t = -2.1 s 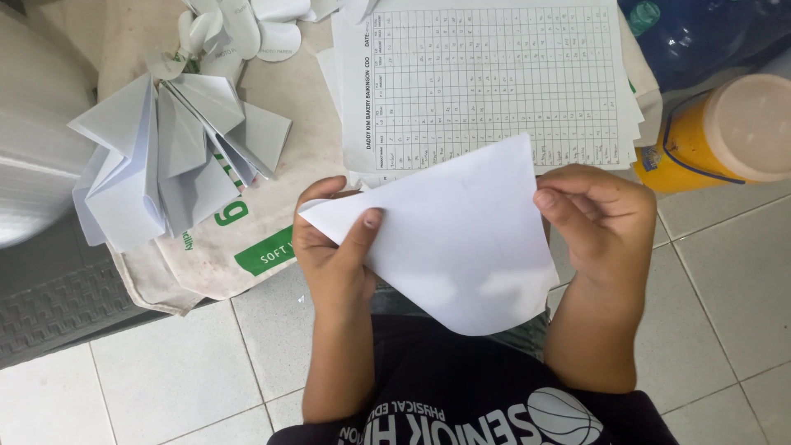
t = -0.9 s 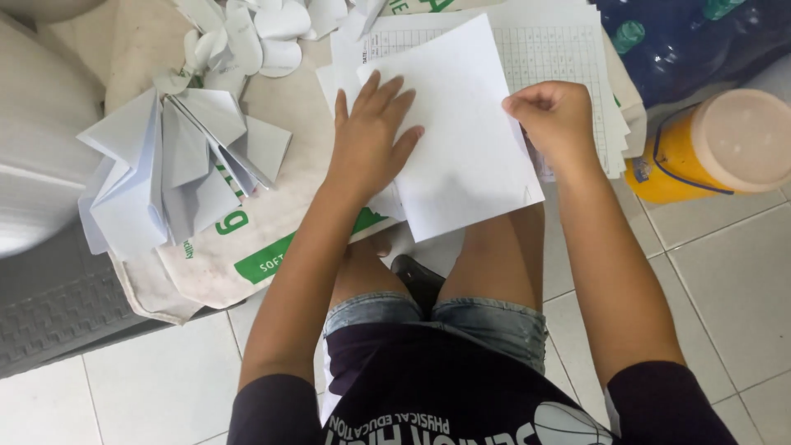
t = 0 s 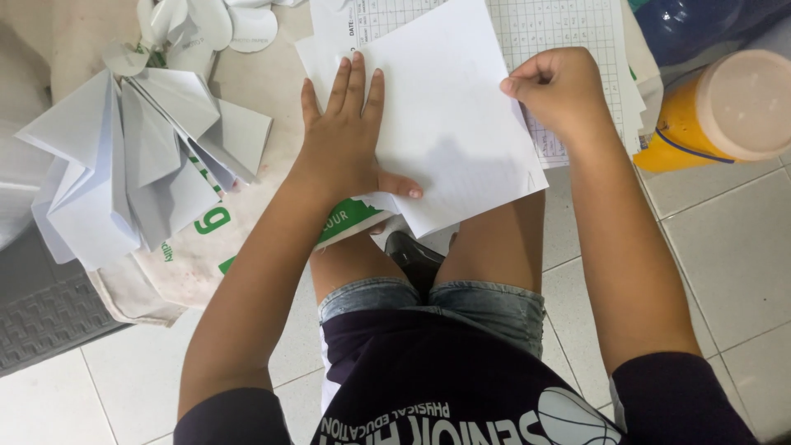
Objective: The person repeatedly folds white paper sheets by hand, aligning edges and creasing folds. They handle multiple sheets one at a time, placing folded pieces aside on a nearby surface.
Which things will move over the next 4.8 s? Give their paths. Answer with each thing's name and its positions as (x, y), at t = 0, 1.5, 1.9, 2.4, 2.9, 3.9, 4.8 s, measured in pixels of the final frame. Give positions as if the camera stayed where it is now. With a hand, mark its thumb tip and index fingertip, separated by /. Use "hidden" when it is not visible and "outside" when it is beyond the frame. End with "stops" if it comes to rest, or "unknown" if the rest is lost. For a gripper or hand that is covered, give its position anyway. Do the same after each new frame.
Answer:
left hand: (423, 198)/(376, 72) (407, 187)/(356, 66) (353, 104)/(358, 76) (376, 147)/(342, 65) (359, 92)/(348, 70) (375, 136)/(334, 46) (396, 178)/(359, 87)
right hand: (503, 83)/(507, 84) (517, 105)/(517, 109) (521, 126)/(525, 128) (521, 127)/(525, 132) (521, 129)/(523, 131) (522, 129)/(526, 131) (537, 138)/(538, 144)

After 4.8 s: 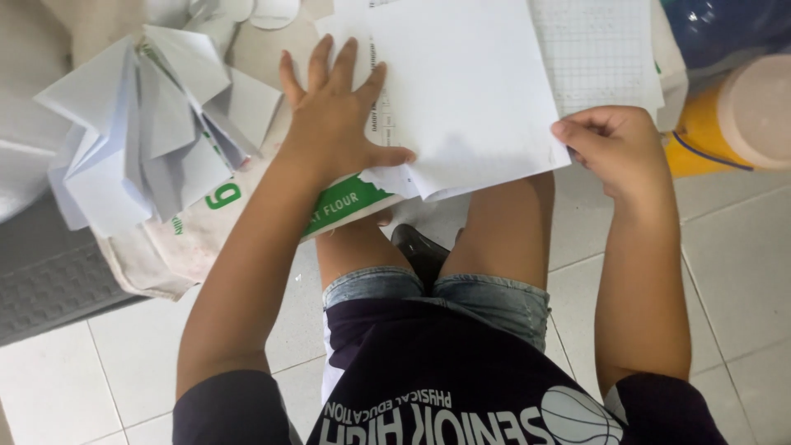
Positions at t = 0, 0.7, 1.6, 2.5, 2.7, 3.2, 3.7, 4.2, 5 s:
white paper sheet: (466, 87) (461, 91) (455, 99) (458, 92) (459, 97) (458, 105) (458, 93) (451, 103) (450, 107)
left hand: (414, 157)/(381, 65) (421, 177)/(373, 61) (405, 170)/(386, 149) (381, 184)/(387, 62) (403, 152)/(386, 71) (390, 46)/(376, 29) (378, 17)/(367, 2) (368, 12)/(376, 17) (358, 41)/(363, 49)
right hand: (557, 124)/(557, 131) (543, 138)/(550, 139) (537, 136)/(543, 138) (554, 158)/(538, 128) (552, 158)/(526, 143) (514, 34)/outside outside (513, 16)/(527, 1) (498, 19)/(509, 13)

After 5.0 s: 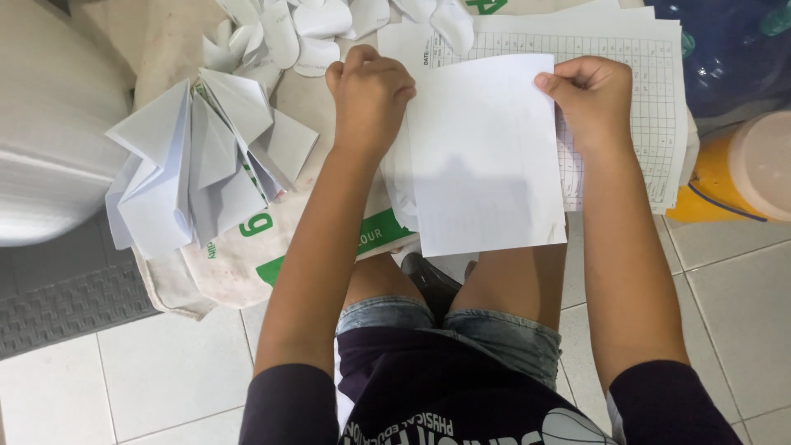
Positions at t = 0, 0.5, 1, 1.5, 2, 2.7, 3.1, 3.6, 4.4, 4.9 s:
white paper sheet: (484, 155) (488, 154) (495, 139) (503, 161) (502, 235) (533, 243) (509, 315) (500, 292) (524, 292) (530, 302)
left hand: (402, 88)/(406, 96) (411, 113)/(408, 91) (422, 94)/(381, 29) (428, 135)/(435, 134) (436, 176)/(471, 191) (473, 233)/(480, 225) (487, 218)/(495, 215) (473, 220)/(492, 230) (498, 286)/(498, 249) (488, 292)/(497, 286)
right hand: (537, 77)/(547, 73) (538, 77)/(550, 72) (562, 61)/(580, 60) (566, 170)/(564, 135) (690, 206)/(672, 139) (555, 235)/(573, 214) (574, 302)/(541, 291) (575, 273)/(611, 284) (556, 280)/(594, 286) (564, 299)/(601, 269)

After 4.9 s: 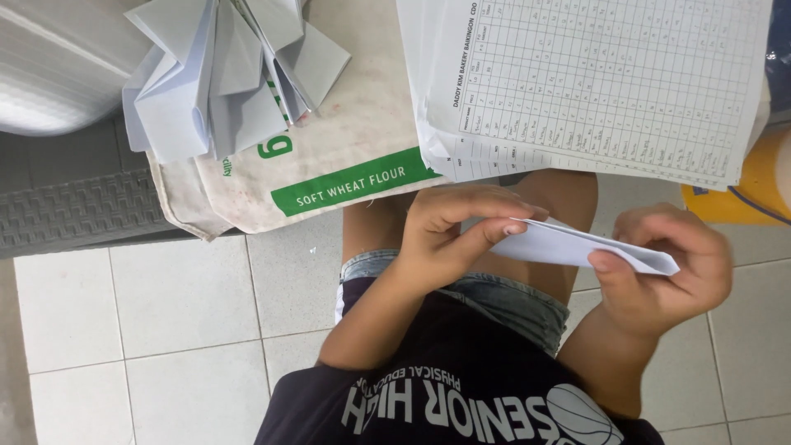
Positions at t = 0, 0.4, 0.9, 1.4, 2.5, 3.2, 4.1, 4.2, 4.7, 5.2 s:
white paper sheet: (562, 245) (564, 246) (562, 244) (536, 245) (584, 207) (506, 97) (517, 92) (497, 86) (555, 90) (583, 43)
left hand: (521, 224)/(533, 217) (519, 236)/(531, 225) (516, 236)/(528, 230) (498, 208)/(505, 212) (557, 178)/(579, 185) (471, 144)/(471, 135) (533, 118)/(547, 84) (528, 108)/(567, 85) (516, 30)/outside (523, 124)/(513, 90)
right hand: (599, 249)/(645, 222) (599, 254)/(617, 251) (594, 258)/(614, 257) (621, 262)/(608, 245) (616, 196)/(641, 167) (548, 160)/(551, 155) (553, 156)/(552, 161) (556, 153)/(553, 161) (643, 124)/(645, 123) (600, 179)/(708, 118)

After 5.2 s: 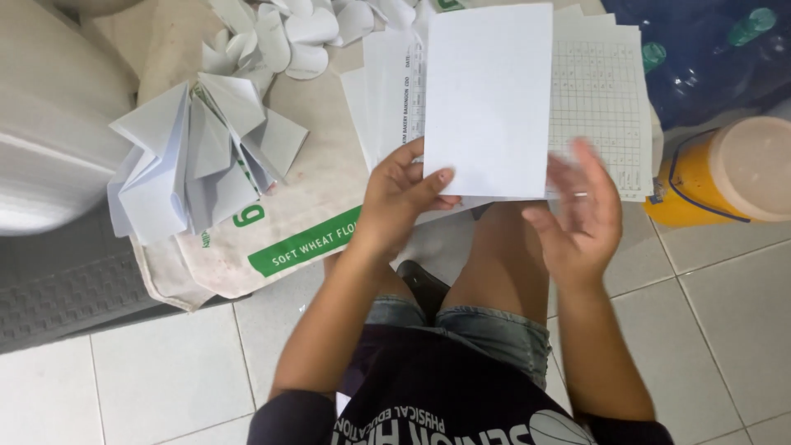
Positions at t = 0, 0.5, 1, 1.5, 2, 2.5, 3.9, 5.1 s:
white paper sheet: (487, 105) (481, 136) (472, 125) (465, 121) (463, 121) (462, 125) (465, 122) (479, 116)
left hand: (453, 173)/(443, 145) (443, 172)/(436, 164) (424, 180)/(422, 177) (408, 162)/(403, 171) (405, 161)/(398, 174) (366, 160)/(373, 151) (468, 234)/(444, 169) (448, 162)/(432, 157)
right hand: (524, 208)/(590, 152) (483, 188)/(481, 185) (455, 123)/(454, 131) (454, 110)/(451, 110) (454, 109)/(451, 109) (452, 108)/(450, 107) (453, 112)/(454, 109) (501, 171)/(505, 143)

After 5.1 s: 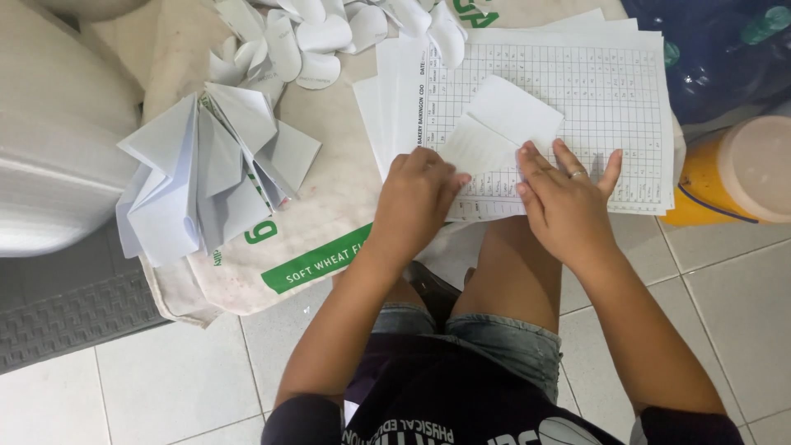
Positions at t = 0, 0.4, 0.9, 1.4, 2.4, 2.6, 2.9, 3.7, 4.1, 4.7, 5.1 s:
white paper sheet: (497, 130) (500, 126) (497, 222) (469, 234) (419, 291) (421, 300) (431, 303) (475, 284) (473, 281) (478, 256) (476, 258)
left hand: (466, 178)/(448, 172) (438, 172)/(432, 160) (481, 205)/(477, 179) (461, 203)/(446, 203) (413, 219)/(420, 219) (411, 233)/(417, 229) (423, 233)/(428, 230) (458, 228)/(469, 223) (482, 230)/(496, 220) (488, 208)/(511, 201) (481, 212)/(514, 201)
right hand: (519, 185)/(522, 155) (514, 188)/(521, 148) (525, 196)/(521, 195) (492, 204)/(490, 207) unknown

